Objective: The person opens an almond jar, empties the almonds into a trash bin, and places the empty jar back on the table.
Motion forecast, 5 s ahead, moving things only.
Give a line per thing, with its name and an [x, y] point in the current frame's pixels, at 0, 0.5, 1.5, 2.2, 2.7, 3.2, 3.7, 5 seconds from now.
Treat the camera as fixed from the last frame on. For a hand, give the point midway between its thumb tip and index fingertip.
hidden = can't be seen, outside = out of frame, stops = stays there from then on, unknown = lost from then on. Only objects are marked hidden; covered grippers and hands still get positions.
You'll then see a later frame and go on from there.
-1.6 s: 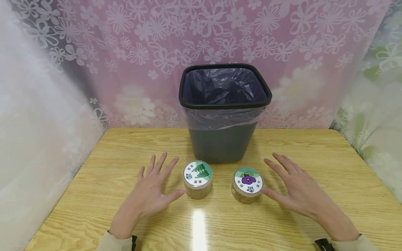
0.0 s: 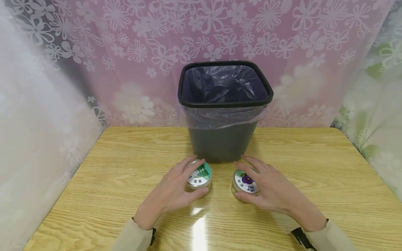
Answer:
left hand: [210, 173] [211, 174] [200, 169] [192, 177] [192, 175] [195, 172] [193, 175] [191, 180]
right hand: [239, 178] [235, 177] [227, 178] [221, 181] [218, 182] [212, 181] [203, 185] [204, 186]

